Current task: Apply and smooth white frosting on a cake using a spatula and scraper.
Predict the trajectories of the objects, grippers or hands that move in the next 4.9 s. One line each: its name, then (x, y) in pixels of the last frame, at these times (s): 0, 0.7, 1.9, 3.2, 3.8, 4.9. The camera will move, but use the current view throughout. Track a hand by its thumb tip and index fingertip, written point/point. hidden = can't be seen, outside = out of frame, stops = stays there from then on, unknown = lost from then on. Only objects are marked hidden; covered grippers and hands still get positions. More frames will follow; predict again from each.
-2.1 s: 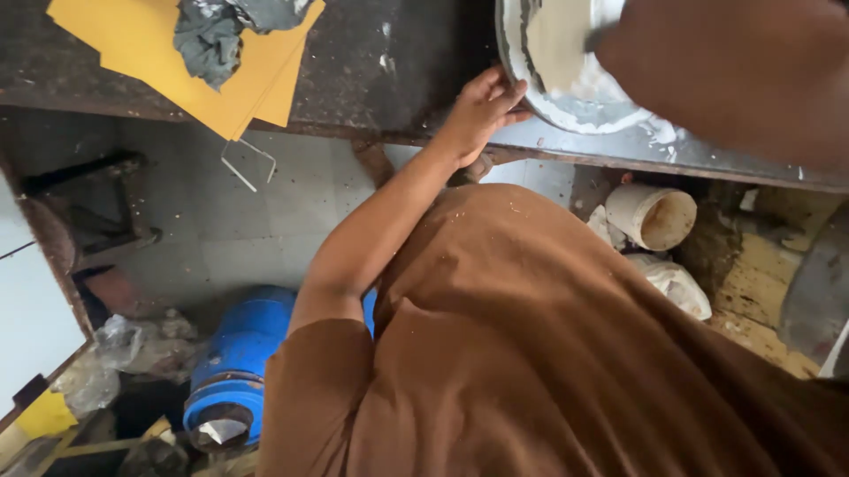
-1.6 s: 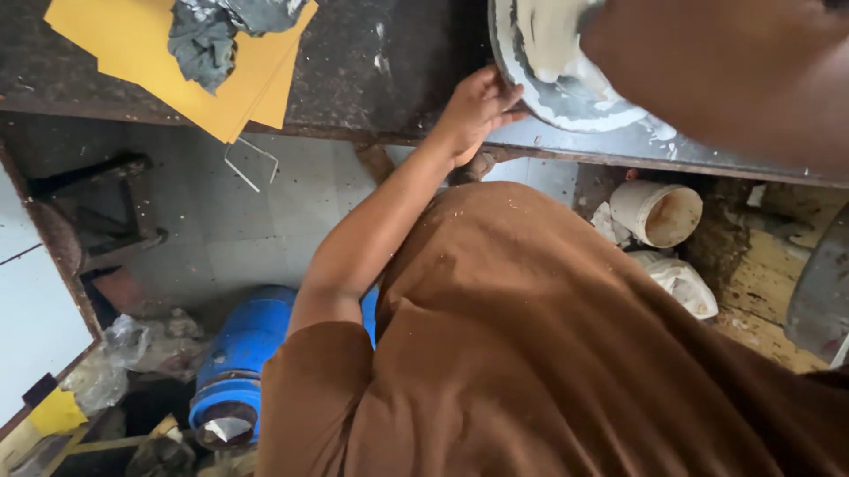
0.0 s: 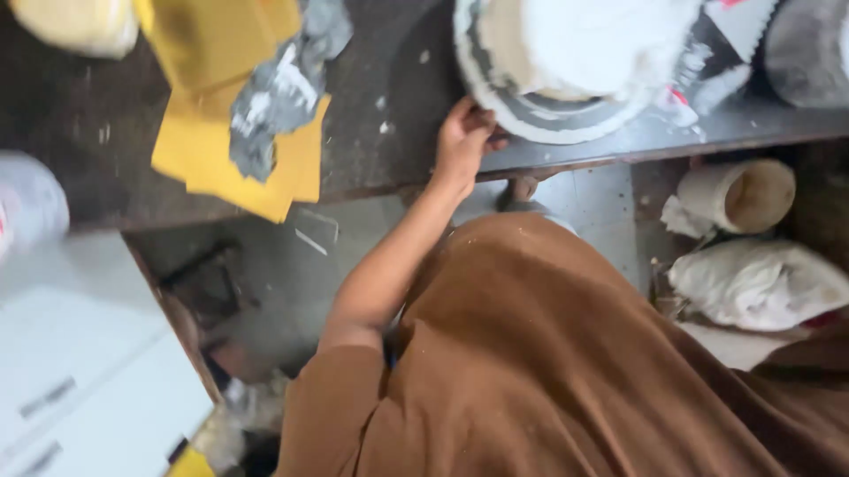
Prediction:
round metal turntable with white frosted cake: (570, 46) (512, 34) (568, 61) (534, 76) (530, 82) (533, 84)
black-handled icing spatula: hidden hidden (785, 53) (703, 21) hidden (727, 45)
left hand: (489, 116)/(487, 98) (435, 113)/(436, 94) (478, 106)/(484, 91) (480, 111)/(496, 95) (492, 124)/(500, 99) (489, 133)/(503, 110)

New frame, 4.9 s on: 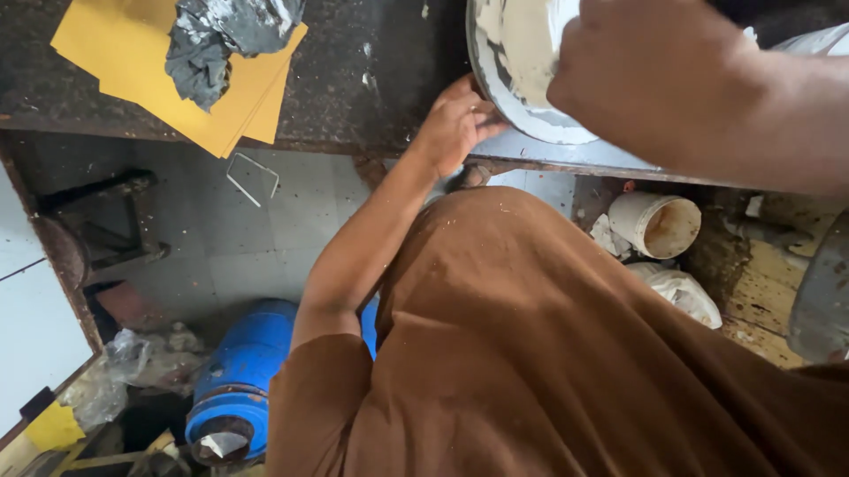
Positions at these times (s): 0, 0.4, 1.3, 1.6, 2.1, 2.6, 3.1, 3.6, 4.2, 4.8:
round metal turntable with white frosted cake: (541, 53) (541, 58) (541, 61) (539, 62) (536, 59) (536, 61) (538, 62) (532, 57) (529, 62) (524, 61)
black-handled icing spatula: (769, 16) (754, 15) (761, 14) (757, 17) (759, 14) (739, 28) (742, 32) (745, 20) (731, 31) (727, 32)
left hand: (489, 96)/(505, 77) (484, 103)/(497, 78) (489, 104)/(503, 84) (487, 110)/(503, 87) (496, 99)/(503, 79) (403, 27)/(478, 25) (409, 46)/(486, 47) (416, 40)/(490, 36) (408, 51)/(486, 48) (414, 57)/(484, 53)
right hand: (619, 65)/(613, 65) (642, 73)/(635, 72) (633, 68)/(618, 61) (638, 72)/(632, 68) (656, 70)/(652, 78) (643, 95)/(642, 104) (654, 107)/(655, 109) (656, 110)/(664, 109) (638, 104)/(648, 105) (645, 123)/(651, 109)

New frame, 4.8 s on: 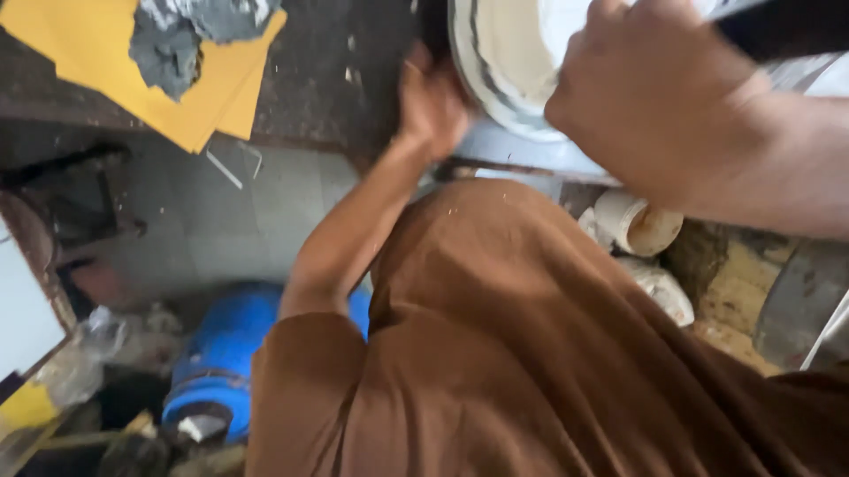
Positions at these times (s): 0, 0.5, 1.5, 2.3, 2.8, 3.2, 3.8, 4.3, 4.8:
round metal turntable with white frosted cake: (524, 53) (524, 48) (523, 45) (542, 51) (518, 4) (498, 19) outside outside (511, 23)
black-handled icing spatula: (736, 33) (733, 29) (721, 35) (806, 215) (710, 236) (678, 134) (653, 60) (627, 105) (733, 194)
left hand: (410, 44)/(483, 42) (405, 41)/(478, 50) (409, 39)/(477, 36) (440, 19)/(453, 20) outside outside (473, 115)/(474, 92) (409, 10)/outside outside
right hand: (646, 125)/(653, 110) (648, 189)/(654, 106) (647, 145)/(658, 116) (763, 211)/(778, 201) (716, 238)/(708, 231) (671, 149)/(693, 123) (644, 63)/(668, 16) (620, 128)/(640, 85) (698, 213)/(723, 196)

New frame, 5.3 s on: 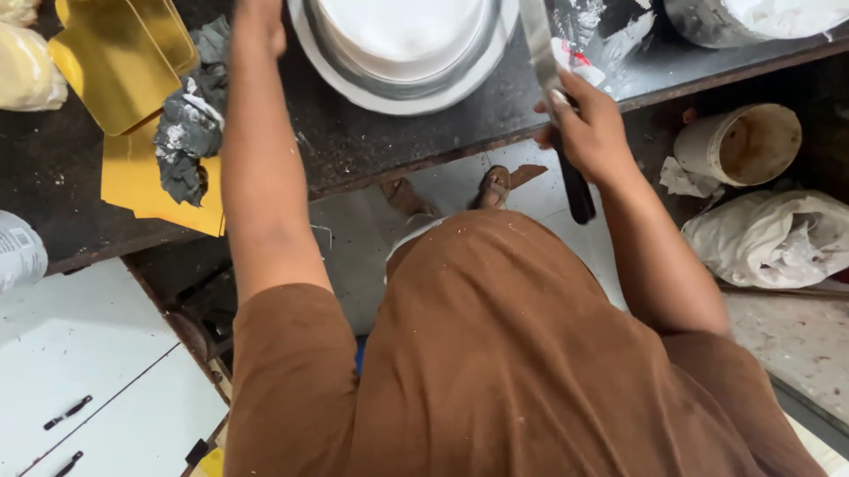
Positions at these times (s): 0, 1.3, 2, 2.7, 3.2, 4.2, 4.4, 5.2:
round metal turntable with white frosted cake: hidden (381, 19) (410, 33) (403, 21) (407, 24) (390, 55) (398, 52) (434, 4)
black-handled icing spatula: (548, 80) (585, 77) (532, 83) (493, 63) (500, 59) (687, 47) (673, 94) outside
right hand: (557, 99)/(554, 68) (602, 113)/(598, 100) (552, 108)/(550, 77) (528, 109)/(522, 80) (530, 111)/(526, 81) (706, 91)/(722, 45) (681, 155)/(701, 118) (565, 30)/outside

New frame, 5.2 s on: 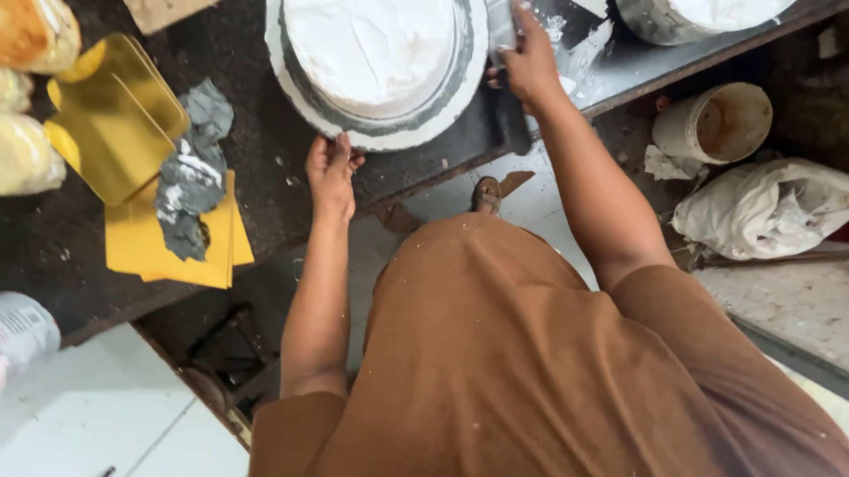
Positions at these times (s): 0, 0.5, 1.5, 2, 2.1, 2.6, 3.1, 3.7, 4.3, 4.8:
round metal turntable with white frosted cake: (377, 50) (389, 54) (395, 70) (397, 67) (390, 62) (415, 65) (446, 57) (460, 57) (466, 61) (472, 57)
black-handled icing spatula: (504, 46) (579, 55) (544, 95) (584, 111) stops
white plastic scraper: hidden hidden hidden hidden hidden (572, 28) (600, 27) (563, 42) (566, 48) (569, 45)
left hand: (343, 136)/(346, 137) (335, 144)/(338, 136) (338, 143)/(344, 136) (336, 143)/(339, 136) (333, 143)/(337, 135) (326, 113)/(334, 105) (373, 86)/(379, 72) (368, 120)/(344, 119) (410, 126)/(399, 121) (491, 142)/(491, 137)
right hand: (507, 50)/(515, 8) (573, 59)/(583, 20) (521, 79)/(532, 55) unknown

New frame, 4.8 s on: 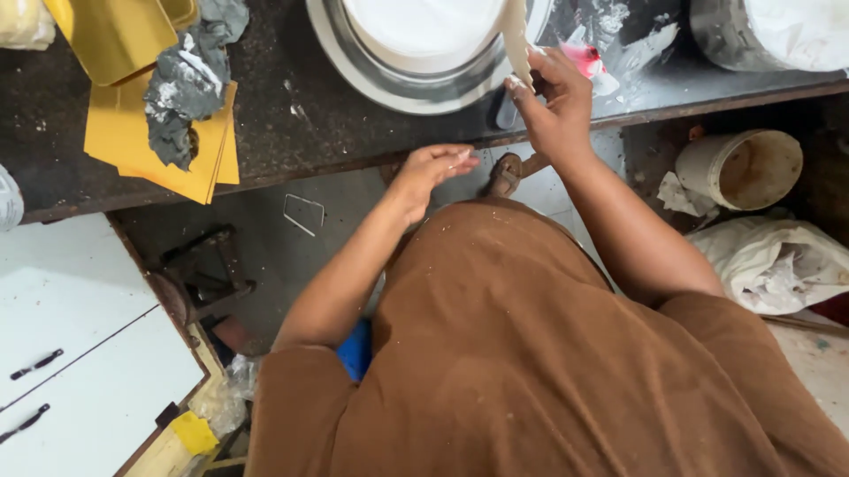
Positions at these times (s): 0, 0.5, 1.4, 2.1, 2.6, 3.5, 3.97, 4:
round metal turntable with white frosted cake: (427, 27) (425, 30) (422, 25) (418, 31) (420, 23) (389, 16) (435, 30) (438, 31)
white plastic scraper: (516, 40) (512, 45) (506, 51) (510, 46) (514, 46) (604, 26) (578, 18) (583, 19)
left hand: (428, 126)/(432, 122) (390, 104)/(396, 93) (413, 124)/(418, 127) (396, 114)/(397, 107) (434, 149)/(439, 130) outside (454, 165)/(449, 142) (437, 154)/(432, 132)
right hand: (509, 83)/(515, 53) (510, 87)/(515, 56) (502, 102)/(509, 64) (505, 96)/(514, 57) (512, 95)/(521, 55) (611, 65)/(615, 33) (583, 45)/(578, 22) (588, 44)/(581, 21)

